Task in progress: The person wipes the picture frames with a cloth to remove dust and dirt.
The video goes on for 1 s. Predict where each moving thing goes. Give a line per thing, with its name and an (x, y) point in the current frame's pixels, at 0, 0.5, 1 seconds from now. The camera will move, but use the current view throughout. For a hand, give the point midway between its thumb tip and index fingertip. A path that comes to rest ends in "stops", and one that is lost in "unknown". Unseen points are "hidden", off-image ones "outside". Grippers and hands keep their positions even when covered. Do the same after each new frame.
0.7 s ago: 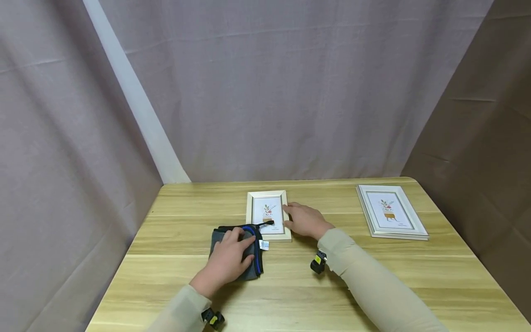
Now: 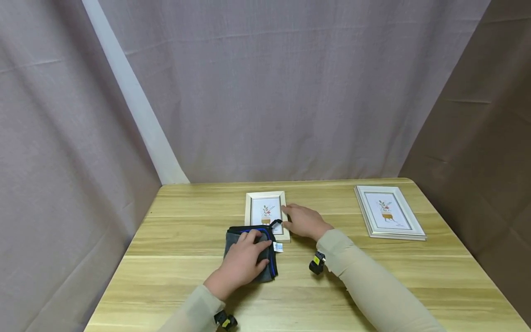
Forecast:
gray cloth with blue trim: (251, 254) (251, 254) (264, 268)
left hand: (279, 249) (277, 260) (290, 276)

